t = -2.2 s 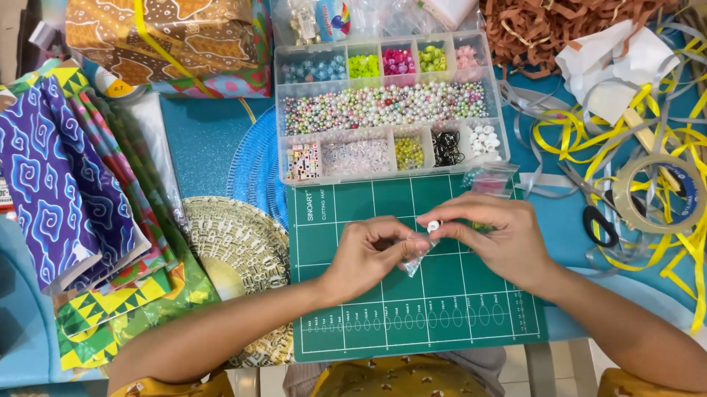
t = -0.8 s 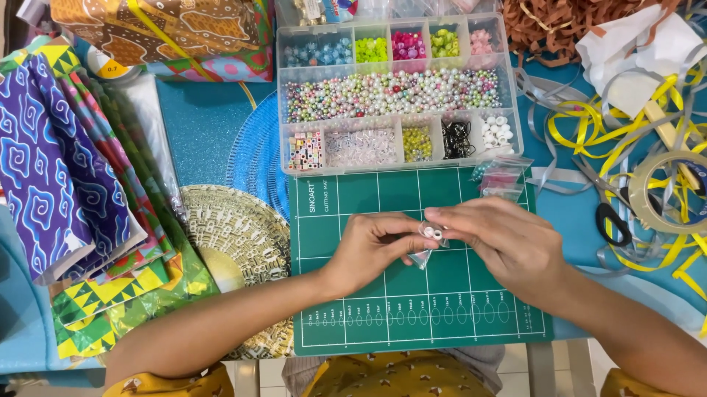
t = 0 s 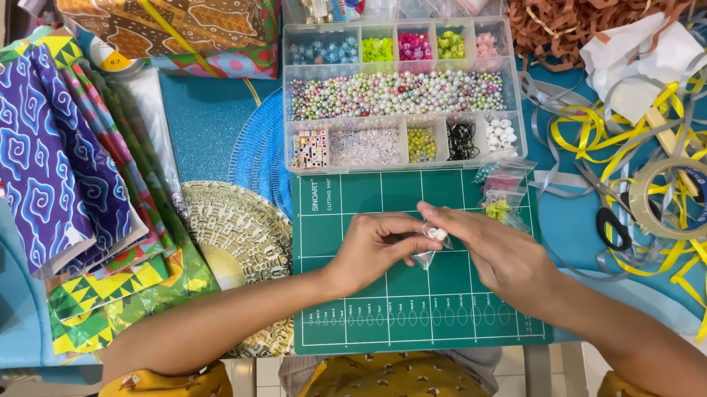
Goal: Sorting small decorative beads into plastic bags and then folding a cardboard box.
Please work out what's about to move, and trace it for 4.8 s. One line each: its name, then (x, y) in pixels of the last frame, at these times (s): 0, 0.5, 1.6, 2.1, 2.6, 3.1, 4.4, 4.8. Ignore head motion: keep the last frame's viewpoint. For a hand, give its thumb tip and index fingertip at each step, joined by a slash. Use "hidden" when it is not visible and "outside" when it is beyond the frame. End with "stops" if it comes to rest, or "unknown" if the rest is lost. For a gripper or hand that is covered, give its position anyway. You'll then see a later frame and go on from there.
small clear zip bag for white beads: (426, 249) (424, 257) (425, 234) (432, 241) (428, 244) (429, 236) stops
left hand: (441, 246)/(442, 233) (440, 248)/(440, 239) (436, 252)/(440, 234) (420, 227)/(444, 217) (423, 228)/(449, 226) (422, 223)/(450, 216) stops
right hand: (456, 236)/(431, 215) (436, 242)/(409, 229) (448, 233)/(445, 226) (449, 230)/(444, 221) (451, 228)/(438, 219) (570, 116)/(546, 120) (495, 170)/(496, 139) (506, 162)/(492, 147)

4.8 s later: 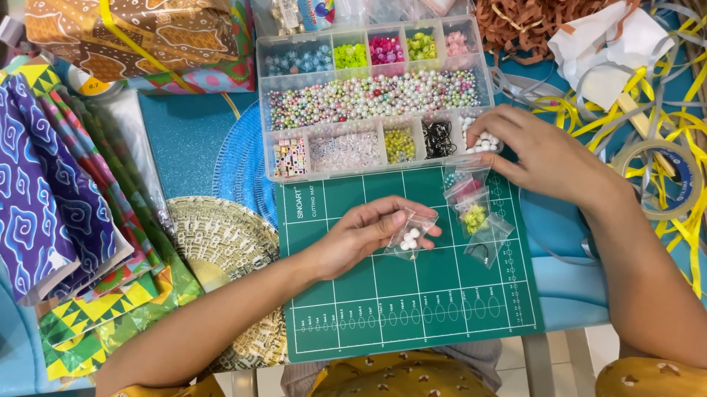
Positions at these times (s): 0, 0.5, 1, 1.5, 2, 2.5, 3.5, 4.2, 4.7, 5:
pinch of white beads: (485, 141) (489, 137) (494, 135) (483, 144) (489, 140) (493, 138) (434, 215) (427, 219) stops
right hand: (484, 156)/(469, 143) (473, 146)/(471, 144) (479, 149)/(474, 143) (482, 144)/(473, 145) (483, 154)/(474, 147) (486, 149)/(479, 142) (438, 223)/(418, 207) (432, 230)/(414, 202) (432, 222)/(410, 201) (437, 229)/(406, 205)

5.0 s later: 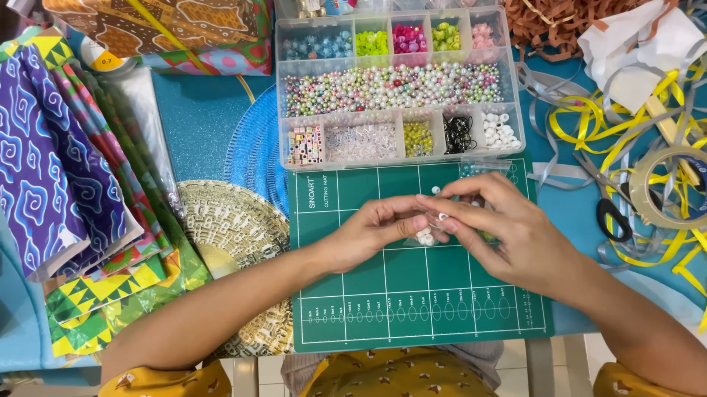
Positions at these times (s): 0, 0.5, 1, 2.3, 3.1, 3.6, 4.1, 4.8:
small clear zip bag for white beads: (426, 233) (428, 233) (423, 240) (415, 203) (424, 228) (431, 218) (432, 211) (432, 221)
pinch of white beads: (443, 216) (463, 201) (423, 241) hidden hidden hidden hidden hidden
left hand: (424, 222)/(449, 213) (427, 223)/(455, 215) (422, 228)/(455, 225) (412, 199)/(439, 185) (421, 217)/(445, 206) (434, 239)/(453, 223) (431, 229)/(453, 215) (435, 246)/(451, 227)
right hand: (455, 226)/(425, 200) (467, 212)/(443, 181) (469, 210)/(442, 188) (469, 218)/(464, 207) (434, 234)/(440, 212) (449, 225)/(456, 215) (456, 214)/(451, 206) (456, 222)/(454, 210)

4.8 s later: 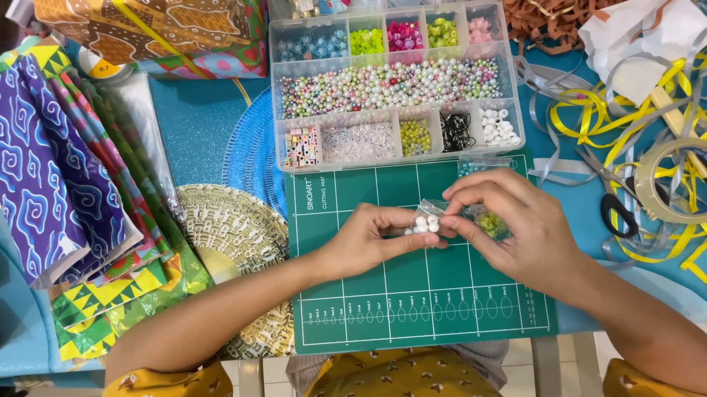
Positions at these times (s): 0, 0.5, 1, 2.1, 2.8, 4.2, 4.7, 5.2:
small clear zip bag for white beads: (428, 221) (425, 216) (432, 219) (532, 189) (511, 182) stops
flat brown cardboard box blank: hidden hidden hidden hidden outside outside outside (641, 89)
left hand: (431, 245)/(448, 226) (429, 238)/(431, 223) (423, 221)/(441, 206) (421, 215)/(425, 198) (438, 242)/(445, 226) (480, 257)/(498, 228) (486, 268)/(500, 239) (250, 131)/(443, 71)
right hand: (451, 221)/(449, 208) (447, 223)/(444, 209) (448, 212)/(452, 203) (553, 183)/(541, 175) (536, 174)/(550, 162) outside unknown

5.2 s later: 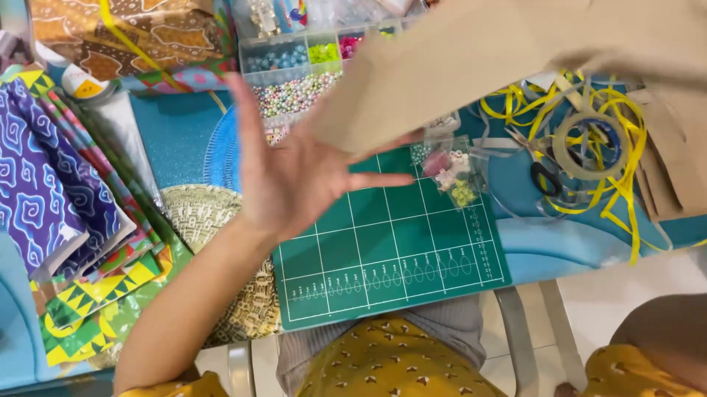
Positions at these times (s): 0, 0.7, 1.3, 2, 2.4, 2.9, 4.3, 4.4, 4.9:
flat brown cardboard box blank: (508, 55) (349, 255) (337, 245) (334, 244) (334, 240) (337, 236) (324, 249) (323, 249) (311, 255)
left hand: (234, 93)/(375, 56) (195, 295)/(167, 249) outside/(310, 316) (361, 276)/(354, 260) (354, 271)/(354, 247) (390, 306)/(386, 254) (327, 301)/(317, 292) (320, 314)/(330, 293) (288, 341)/(299, 313)
right hand: (617, 265)/(627, 193) (417, 390)/(402, 337) (451, 305)/(466, 301) (456, 249)/(458, 240) (451, 249)/(459, 234) (414, 339)/(401, 267) (397, 319)/(378, 258) (395, 319)/(367, 272) (374, 336)/(333, 306)

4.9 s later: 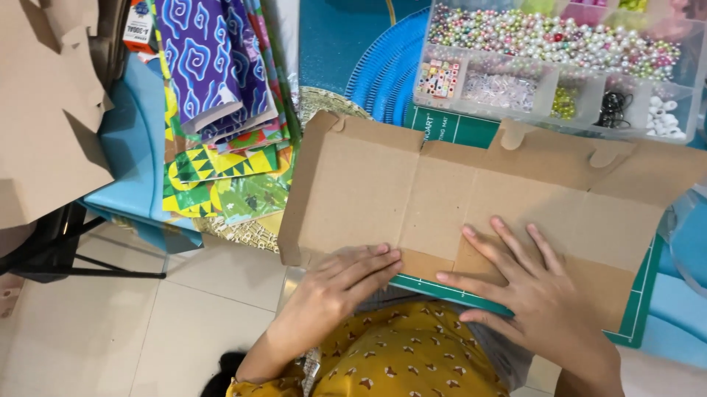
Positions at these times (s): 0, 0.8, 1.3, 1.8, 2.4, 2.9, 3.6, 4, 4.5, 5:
flat brown cardboard box blank: (464, 215) (467, 210) (468, 210) (482, 211) (488, 208) (486, 205) (486, 211) stops
left hand: (373, 283)/(400, 264) (338, 235)/(289, 211) (311, 236)/(279, 215) (304, 217)/(333, 167) (367, 172)/(360, 127) (323, 181)/(331, 186) (336, 160)/(364, 138) (380, 264)/(383, 147) (416, 276)/(441, 144) (458, 285)/(466, 180)
right hand: (461, 320)/(436, 273) (461, 313)/(438, 268) (463, 315)/(439, 270) (462, 316)/(440, 272) (463, 315)/(441, 272) (461, 312)/(438, 269) (461, 314)/(437, 267) (461, 312)/(438, 269) (460, 314)/(438, 270) (484, 292)/(457, 259)

